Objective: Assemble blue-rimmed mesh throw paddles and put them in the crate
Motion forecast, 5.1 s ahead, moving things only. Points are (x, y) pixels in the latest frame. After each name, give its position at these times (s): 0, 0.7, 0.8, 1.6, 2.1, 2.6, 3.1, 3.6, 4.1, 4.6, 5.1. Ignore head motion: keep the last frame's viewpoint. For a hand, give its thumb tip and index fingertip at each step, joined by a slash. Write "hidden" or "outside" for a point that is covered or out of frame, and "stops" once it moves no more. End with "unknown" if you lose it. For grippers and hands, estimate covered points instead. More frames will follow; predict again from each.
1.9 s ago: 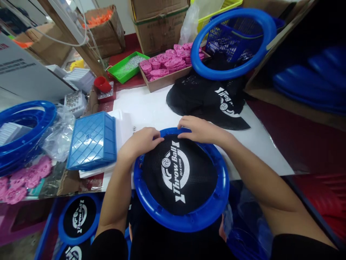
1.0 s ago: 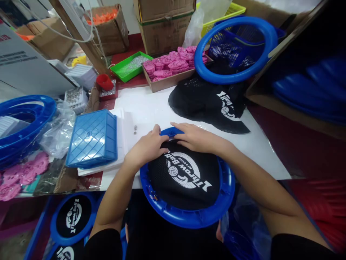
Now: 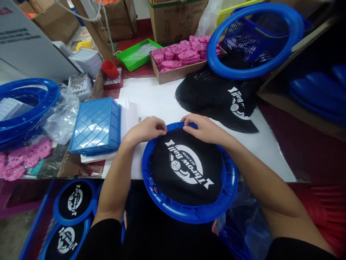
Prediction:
left hand: (164, 134)/(165, 135) (165, 133)/(166, 134) (165, 133)/(167, 134) (164, 132)/(170, 133) (168, 132)/(171, 135) (172, 129)/(173, 132) (173, 127)/(173, 129) (173, 128)/(173, 130) (177, 128)/(178, 131) (175, 127)/(177, 129) (172, 128)/(177, 131)

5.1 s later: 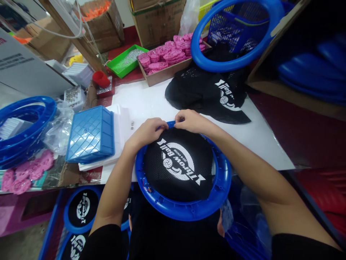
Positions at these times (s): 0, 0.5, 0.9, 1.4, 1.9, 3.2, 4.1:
blue ring with black Throw Ball mesh: (183, 170) (178, 174) stops
left hand: (163, 129)/(169, 131) (165, 132)/(159, 137) (165, 133)/(168, 134) (162, 133)/(161, 135) (167, 132)/(169, 134) (164, 129)/(167, 129) (162, 131)/(168, 134)
right hand: (176, 125)/(176, 127) (188, 131)/(186, 129) (178, 133)/(179, 133) (178, 135)/(178, 136) (179, 129)/(178, 133) (178, 128)/(178, 133) (181, 128)/(181, 132)

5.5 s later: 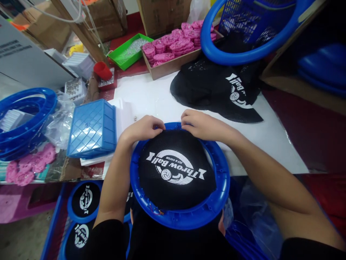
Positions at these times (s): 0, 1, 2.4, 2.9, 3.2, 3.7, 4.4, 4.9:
left hand: (160, 131)/(165, 132) (161, 130)/(167, 129) (170, 126)/(172, 129) (169, 130)/(170, 131) (177, 130)/(179, 132) (178, 128)/(179, 131) (176, 127)/(179, 130) (173, 135)/(177, 131)
right hand: (183, 126)/(183, 130) (174, 128)/(175, 131) (177, 125)/(177, 128) (185, 131)/(186, 133) (180, 130)/(181, 132) (182, 128)/(181, 130) (182, 128)/(181, 130) (188, 135)/(183, 128)

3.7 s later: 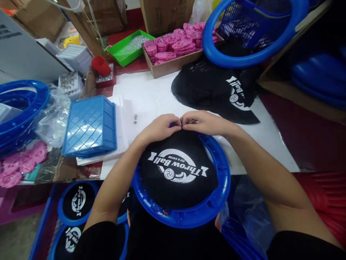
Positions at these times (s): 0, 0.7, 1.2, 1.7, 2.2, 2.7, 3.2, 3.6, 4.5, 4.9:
blue ring with black Throw Ball mesh: (181, 175) (181, 175) (180, 174) (183, 177) (188, 172) (188, 172) (189, 175) stops
left hand: (179, 128)/(180, 130) (177, 126)/(180, 130) (174, 134)/(179, 130) (166, 133)/(161, 133) (161, 137)/(156, 138) (168, 143)/(168, 136) (164, 130)/(165, 133) (164, 130)/(166, 132) (170, 129)/(171, 131) (170, 131)/(171, 132)
right hand: (184, 128)/(183, 129) (184, 128)/(183, 129) (190, 134)/(184, 128) (179, 132)/(179, 131) (181, 130)/(176, 131) (180, 135)/(177, 137) (173, 134)/(174, 135) (175, 128)/(177, 131) stops

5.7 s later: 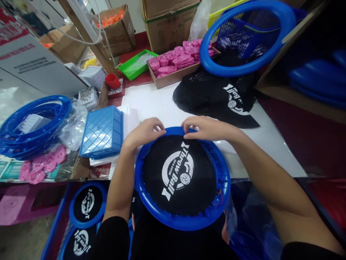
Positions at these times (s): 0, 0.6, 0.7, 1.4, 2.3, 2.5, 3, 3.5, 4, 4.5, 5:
blue ring with black Throw Ball mesh: (182, 178) (183, 181) (182, 181) (182, 187) (181, 187) (179, 187) (183, 186) (184, 186) (185, 185) (181, 182) (179, 174)
left hand: (165, 133)/(166, 134) (173, 146)/(175, 145) (172, 144)/(172, 144) (167, 137)/(168, 138) (167, 140)/(168, 140) (170, 138)/(168, 139) (169, 138)/(168, 139) (170, 137)/(169, 140) (171, 137)/(169, 141) (163, 135)/(160, 140) (168, 139)/(172, 135)
right hand: (184, 137)/(185, 136) (184, 145)/(179, 145) (183, 147)/(178, 146) (184, 140)/(186, 143) (185, 139)/(186, 143) (187, 138)/(187, 142) (177, 139)/(179, 139) (179, 139)/(180, 142) (181, 136)/(182, 139) (185, 136)/(183, 136) (180, 134)/(173, 129)

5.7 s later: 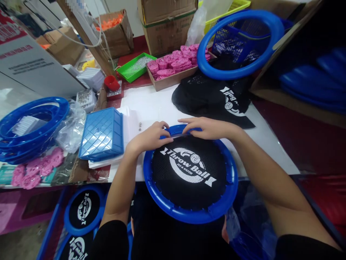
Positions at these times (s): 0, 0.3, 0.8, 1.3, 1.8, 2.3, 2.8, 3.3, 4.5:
left hand: (172, 142)/(172, 142) (171, 146)/(170, 143) (168, 135)/(168, 138) (167, 133)/(168, 136) (166, 131)/(167, 134) (166, 132)/(166, 135) (166, 133)/(166, 135) (170, 131)/(169, 134) (173, 134)/(175, 135)
right hand: (191, 134)/(183, 137) (192, 143)/(187, 141) (193, 134)/(196, 136) (193, 130)/(196, 133) (191, 128)/(193, 133) (192, 129)/(193, 133) (193, 131)/(192, 134) (183, 130)/(182, 131) (184, 134)/(182, 136)

